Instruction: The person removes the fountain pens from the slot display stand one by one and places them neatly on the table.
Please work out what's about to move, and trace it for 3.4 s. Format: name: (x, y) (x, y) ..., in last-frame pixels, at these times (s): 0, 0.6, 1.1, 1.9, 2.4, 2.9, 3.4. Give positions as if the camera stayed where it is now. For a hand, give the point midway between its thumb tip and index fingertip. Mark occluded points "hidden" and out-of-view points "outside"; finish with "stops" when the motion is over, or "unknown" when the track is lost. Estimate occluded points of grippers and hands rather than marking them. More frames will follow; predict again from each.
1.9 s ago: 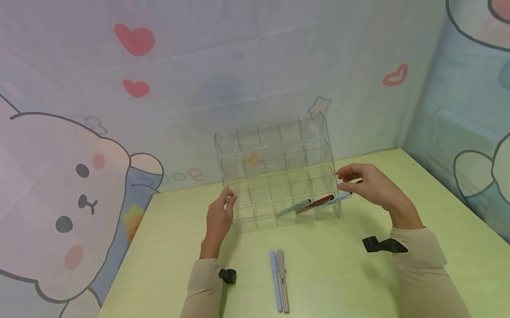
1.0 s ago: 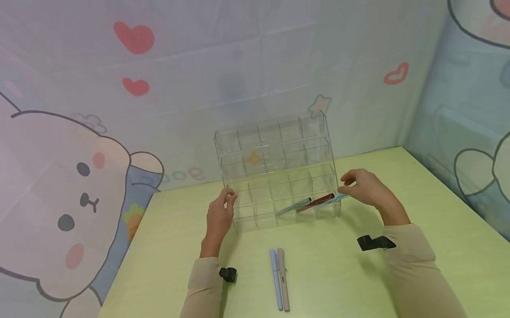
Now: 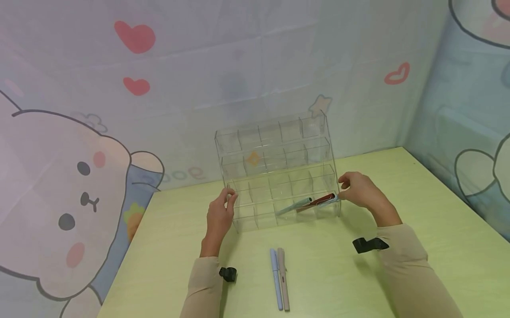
light blue fountain pen: (331, 201) (335, 194) (338, 186) (338, 174) (344, 166) (350, 162) (348, 163)
right hand: (331, 187) (335, 179) (338, 172) (343, 157) (346, 151) (352, 146) (351, 146)

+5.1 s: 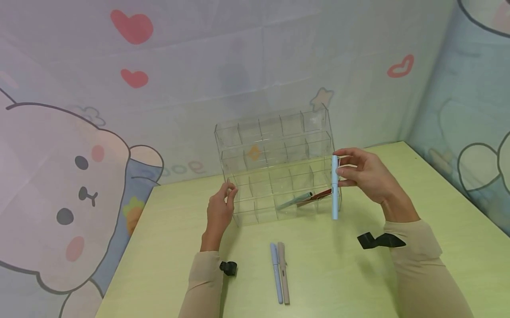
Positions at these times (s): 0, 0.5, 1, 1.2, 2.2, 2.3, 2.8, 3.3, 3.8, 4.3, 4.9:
light blue fountain pen: (335, 187) (332, 194) (327, 203) (323, 206) (297, 245) (296, 249) (297, 256) (296, 262) (295, 266) (293, 270) (295, 273)
right hand: (329, 162) (324, 169) (317, 178) (313, 181) (284, 218) (284, 221) (286, 228) (286, 233) (286, 237) stops

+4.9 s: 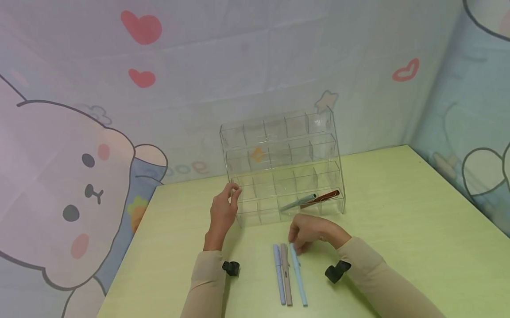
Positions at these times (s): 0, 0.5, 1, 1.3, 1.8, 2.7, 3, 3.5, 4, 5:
right hand: (290, 241) (288, 233) (293, 212) (300, 205) (323, 189) (341, 172) (337, 174) (332, 182) (326, 189) (316, 194)

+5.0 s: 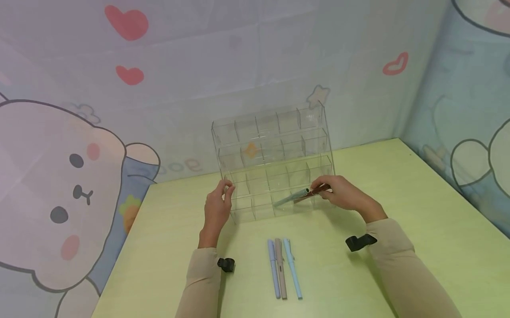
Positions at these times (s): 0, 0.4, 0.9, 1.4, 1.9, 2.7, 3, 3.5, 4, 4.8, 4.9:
dark red fountain pen: (312, 193) (312, 191) (316, 181) (323, 168) (333, 160) (331, 164) (330, 165) (325, 170) (322, 177) (316, 193) (315, 193)
right hand: (310, 189) (308, 184) (314, 169) (325, 155) (333, 145) (333, 147) (331, 147) (326, 151) (321, 155) (307, 169) (306, 170)

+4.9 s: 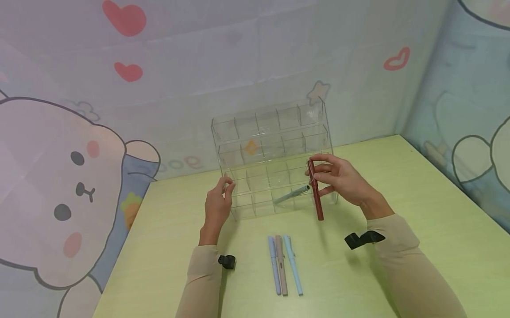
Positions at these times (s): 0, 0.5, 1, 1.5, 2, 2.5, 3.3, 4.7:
dark red fountain pen: (316, 190) (319, 202) (321, 209) (325, 230) (316, 240) (314, 246) (304, 255) (302, 259)
right hand: (306, 167) (305, 178) (304, 186) (306, 207) (300, 214) (299, 221) (293, 232) (291, 234)

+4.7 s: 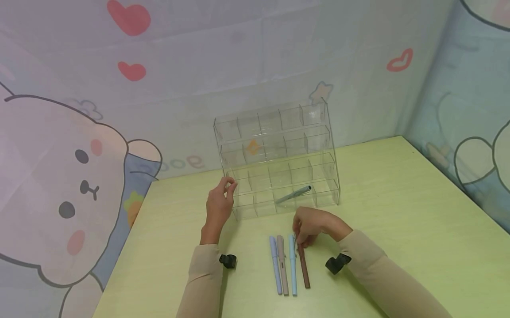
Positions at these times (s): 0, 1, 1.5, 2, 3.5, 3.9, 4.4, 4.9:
right hand: (292, 234) (296, 238) (296, 238) (293, 231) (290, 195) (292, 187) (293, 182) (292, 187)

